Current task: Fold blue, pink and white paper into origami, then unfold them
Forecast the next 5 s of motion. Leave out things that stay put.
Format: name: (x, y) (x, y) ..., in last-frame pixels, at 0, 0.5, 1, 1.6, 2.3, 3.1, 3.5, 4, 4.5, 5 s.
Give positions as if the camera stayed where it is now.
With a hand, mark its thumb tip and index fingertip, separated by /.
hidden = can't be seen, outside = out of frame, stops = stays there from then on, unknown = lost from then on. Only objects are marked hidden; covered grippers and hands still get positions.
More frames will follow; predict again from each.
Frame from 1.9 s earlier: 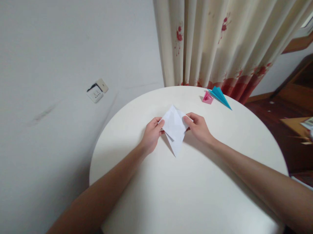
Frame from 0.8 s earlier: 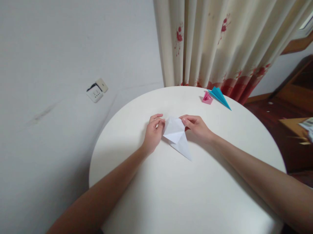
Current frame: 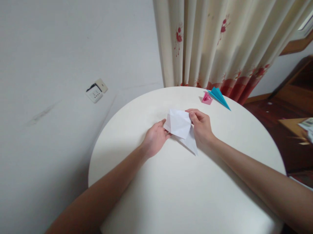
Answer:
white origami paper: (180, 128) (180, 126) (178, 127) (175, 134) (170, 136) (167, 130) (169, 128) (161, 122) (163, 124) (165, 127)
left hand: (165, 121)/(173, 119) (163, 119)/(177, 121) (167, 121)/(178, 121) (159, 120)/(176, 121) (169, 122)/(169, 117) (164, 120)/(168, 118) (175, 127)/(175, 124) (164, 119)/(166, 117) (168, 122)/(168, 122) (157, 114)/(165, 115)
right hand: (190, 112)/(185, 115) (194, 111)/(187, 113) (192, 112)/(186, 116) (185, 118)/(180, 123) (171, 130)/(171, 135) (168, 132)/(167, 134) (170, 130)/(169, 142) (164, 141)/(164, 148) (167, 135)/(167, 146) (169, 135)/(168, 146)

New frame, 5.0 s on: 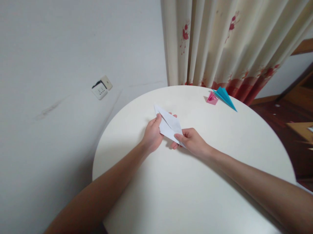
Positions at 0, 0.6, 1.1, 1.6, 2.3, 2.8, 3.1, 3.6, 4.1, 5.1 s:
white origami paper: (170, 127) (162, 122) (161, 121) (166, 122) (168, 124) (170, 117) (165, 115) (163, 114) (176, 126) (177, 129)
left hand: (162, 113)/(170, 114) (163, 115)/(164, 113) (160, 113)/(161, 111) (177, 126)/(176, 121) (141, 106)/(153, 104) (172, 121)/(177, 123) (167, 116)/(171, 119) (164, 115)/(167, 117) (174, 122)/(178, 128) (179, 129)/(178, 130)
right hand: (174, 135)/(172, 146) (174, 131)/(177, 141) (187, 117)/(183, 123) (173, 133)/(173, 140) (175, 132)/(176, 140) (175, 129)/(174, 135) (174, 131)/(177, 138) (185, 119)/(181, 127) (181, 126)/(184, 131) (179, 128)/(182, 132)

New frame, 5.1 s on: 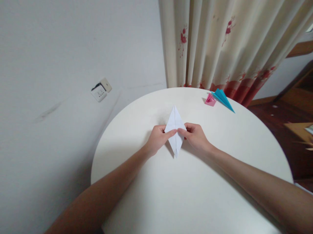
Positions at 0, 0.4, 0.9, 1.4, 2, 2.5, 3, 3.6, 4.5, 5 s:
white origami paper: (176, 131) (175, 131) (175, 128) (177, 127) (177, 125) (175, 122) (176, 122) (178, 123) (180, 122) (178, 120)
left hand: (178, 130)/(177, 132) (177, 130)/(177, 132) (176, 128)/(174, 128) (176, 128)/(169, 124) (179, 132)/(178, 126) (177, 130)/(175, 123) (173, 127)/(171, 117) (180, 133)/(178, 119) (178, 130)/(181, 121) (173, 125)/(177, 127)
right hand: (178, 129)/(181, 134) (177, 130)/(181, 134) (177, 131)/(177, 132) (178, 130)/(179, 132) (180, 129)/(179, 131) (182, 124)/(181, 131) (180, 125)/(182, 132) (180, 124)/(181, 131) (181, 123)/(179, 130) (182, 126)/(183, 134)

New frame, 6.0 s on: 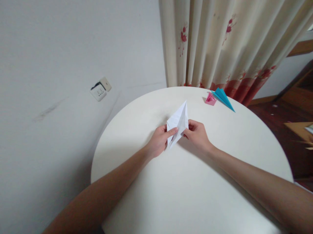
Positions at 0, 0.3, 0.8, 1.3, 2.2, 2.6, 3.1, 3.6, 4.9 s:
white origami paper: (177, 124) (176, 125) (179, 122) (187, 118) (178, 122) (182, 124) (186, 121) (181, 120) (184, 127)
left hand: (179, 129)/(180, 126) (178, 130)/(178, 127) (181, 133)/(181, 134) (181, 133)/(182, 138) (181, 131)/(182, 136) (183, 135)/(182, 140) (183, 137)/(182, 143) (179, 130)/(180, 135) (184, 138)/(182, 145)
right hand: (178, 127)/(181, 130) (179, 124)/(182, 132) (178, 127)/(180, 133) (187, 119)/(189, 126) (178, 128)/(180, 133) (181, 125)/(183, 129) (186, 120)/(191, 126) (179, 126)/(180, 130) (181, 124)/(182, 126)

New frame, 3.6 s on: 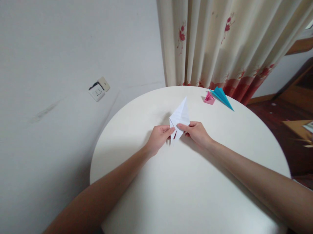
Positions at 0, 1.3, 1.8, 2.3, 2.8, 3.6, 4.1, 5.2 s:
white origami paper: (179, 119) (183, 125) (192, 117) (181, 127) (181, 131) (177, 142) (174, 122) (174, 123)
left hand: (178, 129)/(179, 134) (182, 137)/(181, 143) (182, 135)/(180, 142) (180, 130)/(179, 133) (179, 134)/(178, 137) (175, 139)/(174, 140) (172, 123)/(164, 114) (165, 125)/(171, 120)
right hand: (178, 125)/(179, 129) (180, 123)/(180, 125) (194, 111)/(196, 111) (178, 124)/(178, 125) (188, 114)/(190, 119) (180, 136)/(180, 137) (180, 123)/(185, 123) (186, 124)/(178, 120)

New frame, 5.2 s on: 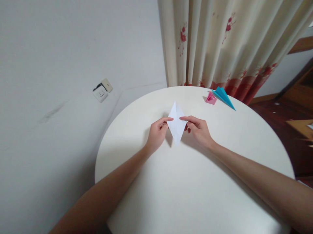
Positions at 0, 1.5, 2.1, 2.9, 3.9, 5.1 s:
white origami paper: (177, 123) (178, 125) (179, 126) (176, 124) (177, 132) (177, 127)
left hand: (168, 125)/(173, 120) (173, 123)/(174, 123) (173, 124)/(175, 122) (175, 126)/(174, 119) (179, 128)/(178, 127) (178, 126)/(177, 128)
right hand: (188, 124)/(180, 120) (184, 121)/(183, 122) (185, 119)/(185, 120) (182, 122)/(181, 120) (182, 124)/(183, 127) (177, 128)/(180, 134)

